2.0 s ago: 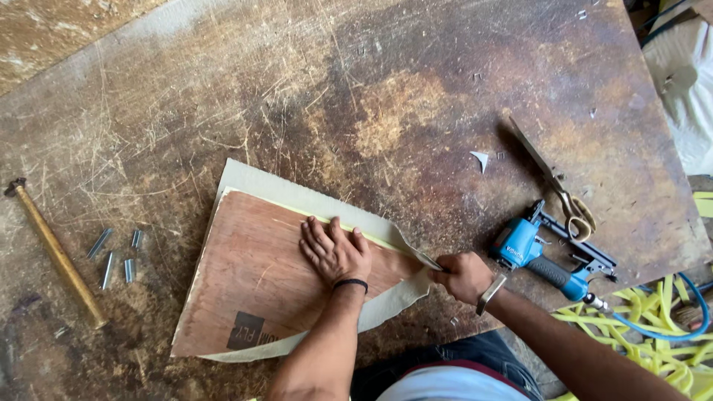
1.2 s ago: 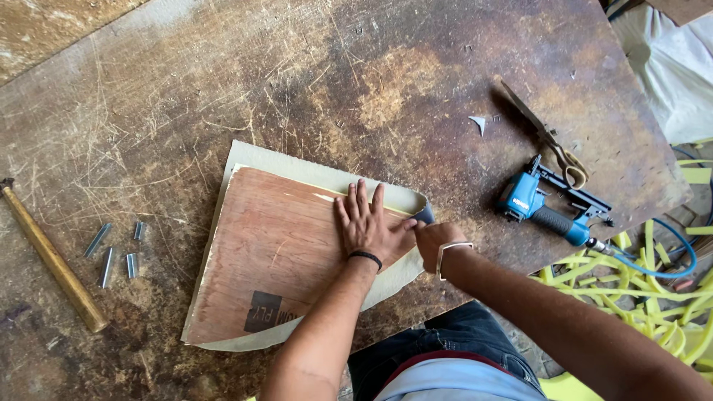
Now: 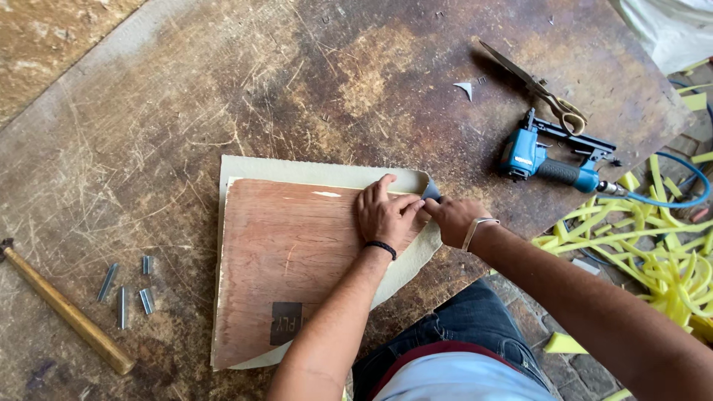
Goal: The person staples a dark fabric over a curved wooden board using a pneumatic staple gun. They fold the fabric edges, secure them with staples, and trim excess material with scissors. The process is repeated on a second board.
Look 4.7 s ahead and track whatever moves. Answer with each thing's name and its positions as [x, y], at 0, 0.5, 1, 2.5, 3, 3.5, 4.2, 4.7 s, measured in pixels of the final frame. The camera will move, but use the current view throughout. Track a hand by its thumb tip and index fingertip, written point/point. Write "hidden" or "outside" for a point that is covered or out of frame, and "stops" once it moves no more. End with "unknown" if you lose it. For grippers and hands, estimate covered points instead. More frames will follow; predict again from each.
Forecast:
curved plywood board with dark fabric cover: [309, 254] [309, 250] [310, 254] [308, 255] [383, 246] [385, 248] [376, 265] [375, 265]
blue pneumatic staple gun: [550, 156] [553, 152] [498, 214] [466, 230] [412, 136] [407, 126] stops
left hand: [421, 205]/[413, 201] [417, 206]/[408, 211] [414, 207]/[406, 212] [271, 246]/[232, 240] [317, 211]/[296, 203] [322, 185]/[315, 184] [313, 186]/[316, 193] [317, 181]/[316, 181]
right hand: [445, 224]/[433, 208] [539, 184]/[579, 146] [492, 213]/[495, 208] [451, 247]/[461, 236] [410, 169]/[409, 130] [350, 162]/[343, 141] [338, 170]/[345, 170] [339, 202]/[325, 195]

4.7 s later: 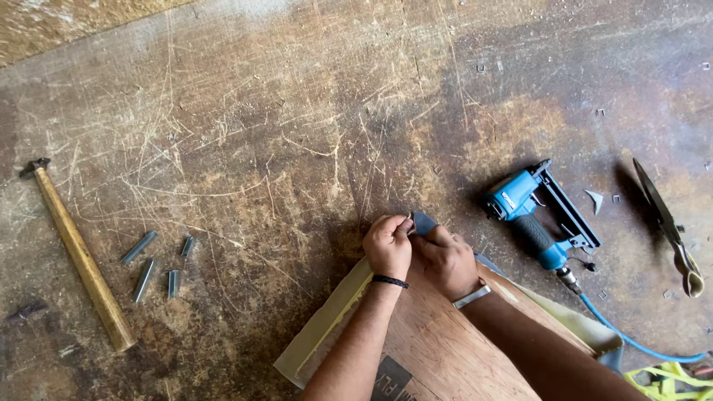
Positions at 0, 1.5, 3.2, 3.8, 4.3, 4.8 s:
curved plywood board with dark fabric cover: [437, 340] [459, 340] [444, 326] [360, 293] [324, 315] [327, 309]
blue pneumatic staple gun: [538, 216] [456, 243] [576, 204] stops
left hand: [407, 219]/[406, 220] [441, 273]/[427, 236] [286, 303]/[294, 306] [484, 186]/[487, 187] [462, 290]/[461, 275] [457, 294]/[439, 284]
right hand: [422, 253]/[412, 240] [459, 249]/[472, 256] [433, 242]/[434, 213] [404, 363]/[414, 352] [475, 301]/[472, 283] [491, 282]/[487, 282]

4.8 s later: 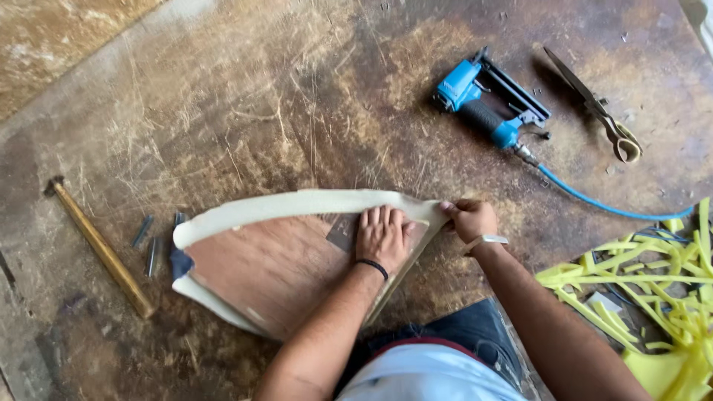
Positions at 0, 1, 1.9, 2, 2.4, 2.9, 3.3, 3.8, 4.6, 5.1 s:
curved plywood board with dark fabric cover: [299, 267] [294, 272] [283, 270] [283, 272] [285, 277] [286, 276] [288, 271] [288, 270] stops
blue pneumatic staple gun: [487, 105] [487, 105] [487, 105] [487, 105] [487, 105] [487, 105] [487, 105] [479, 100] [452, 245] [491, 219]
left hand: [411, 223]/[396, 221] [413, 222]/[400, 218] [403, 232]/[412, 223] [401, 238]/[418, 228] [394, 246]/[411, 220] [391, 248]/[407, 224] [397, 246]/[406, 230] [398, 241]/[403, 232] [393, 238]/[396, 236] [393, 235]/[395, 238]
right hand: [442, 206]/[442, 209] [448, 212]/[446, 217] [407, 256]/[413, 236] [402, 279]/[412, 243] [387, 291]/[401, 273] [395, 287]/[404, 261] [441, 227]/[440, 222] [485, 141]/[495, 94] [459, 272]/[472, 268] [486, 247]/[501, 225]

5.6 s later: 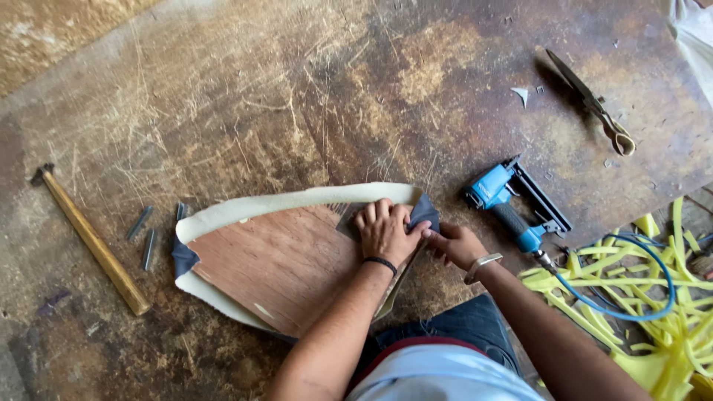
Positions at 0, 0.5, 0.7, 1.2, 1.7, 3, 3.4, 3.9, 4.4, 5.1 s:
curved plywood board with dark fabric cover: [296, 262] [289, 260] [291, 259] [295, 262] [310, 239] [315, 270] [342, 259] [338, 268] [333, 260] [328, 260]
blue pneumatic staple gun: [515, 206] [515, 206] [515, 206] [515, 206] [506, 244] [560, 213] [560, 213] [560, 213] [551, 202] [463, 193]
left hand: [429, 223]/[405, 218] [422, 228]/[402, 214] [426, 232]/[405, 208] [435, 233]/[416, 210] [442, 247]/[436, 226] [413, 185]/[404, 172] [423, 162]/[423, 157] [431, 168]/[434, 171] [434, 199]/[440, 188] [431, 212]/[433, 191]
right hand: [428, 234]/[434, 239] [421, 236]/[424, 239] [416, 225]/[422, 232] [481, 227]/[485, 213] [497, 272]/[509, 262] [445, 218]/[451, 208] [437, 182]/[435, 179] [436, 188]/[435, 193] [511, 226]/[561, 188] [456, 202]/[471, 215]

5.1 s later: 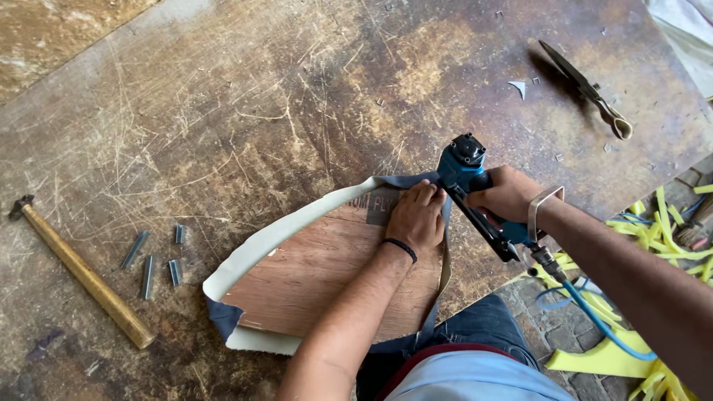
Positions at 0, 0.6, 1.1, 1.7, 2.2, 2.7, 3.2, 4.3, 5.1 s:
curved plywood board with dark fabric cover: [340, 273] [340, 270] [351, 257] [330, 261] [307, 275] [312, 267] [306, 257] [316, 252] [360, 257]
blue pneumatic staple gun: [479, 195] [529, 161] [537, 198] [537, 198] [537, 198] [537, 198] [537, 198] [537, 198] [531, 296]
left hand: [440, 213]/[440, 191] [448, 202]/[434, 163] [387, 135]/[375, 123] [271, 246]/[262, 267] [364, 216]/[352, 194] [426, 217]/[386, 185] [438, 244]/[410, 198] [443, 239]/[426, 221] [489, 250]/[482, 242]
right hand: [468, 202]/[485, 214] [520, 190]/[542, 159] [448, 251]/[453, 230] [402, 366]/[401, 364] [444, 223]/[442, 214] [435, 237]/[439, 240] [441, 257]/[442, 261] [491, 226]/[497, 211] [518, 320]/[521, 313]

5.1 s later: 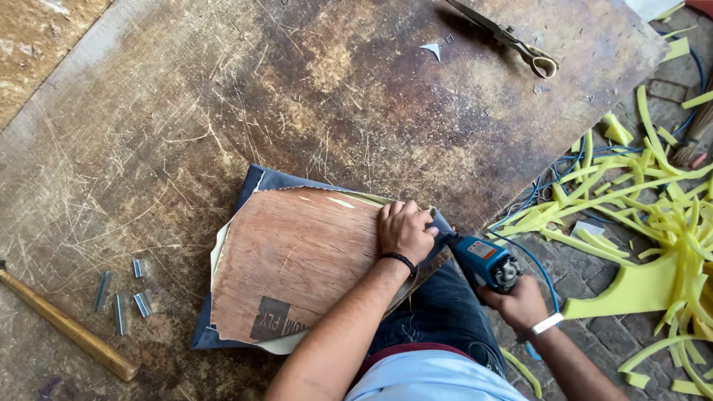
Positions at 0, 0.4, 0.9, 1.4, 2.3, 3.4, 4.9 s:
curved plywood board with dark fabric cover: [310, 258] [311, 259] [303, 265] [304, 267] [293, 266] [291, 277] [316, 250]
blue pneumatic staple gun: [485, 264] [474, 260] [489, 147] [478, 150] [478, 150] [406, 210] [459, 179]
left hand: [437, 226]/[429, 220] [432, 222]/[427, 220] [395, 194]/[389, 176] [399, 192]/[403, 186] [379, 194]/[376, 197] [377, 218]/[381, 217] [282, 290]/[238, 297]
right hand: [482, 290]/[486, 282] [473, 286]/[479, 282] [473, 176]/[481, 135] [409, 215]/[409, 211] [398, 197]/[403, 176] [406, 217]/[419, 225] [443, 186]/[459, 178]

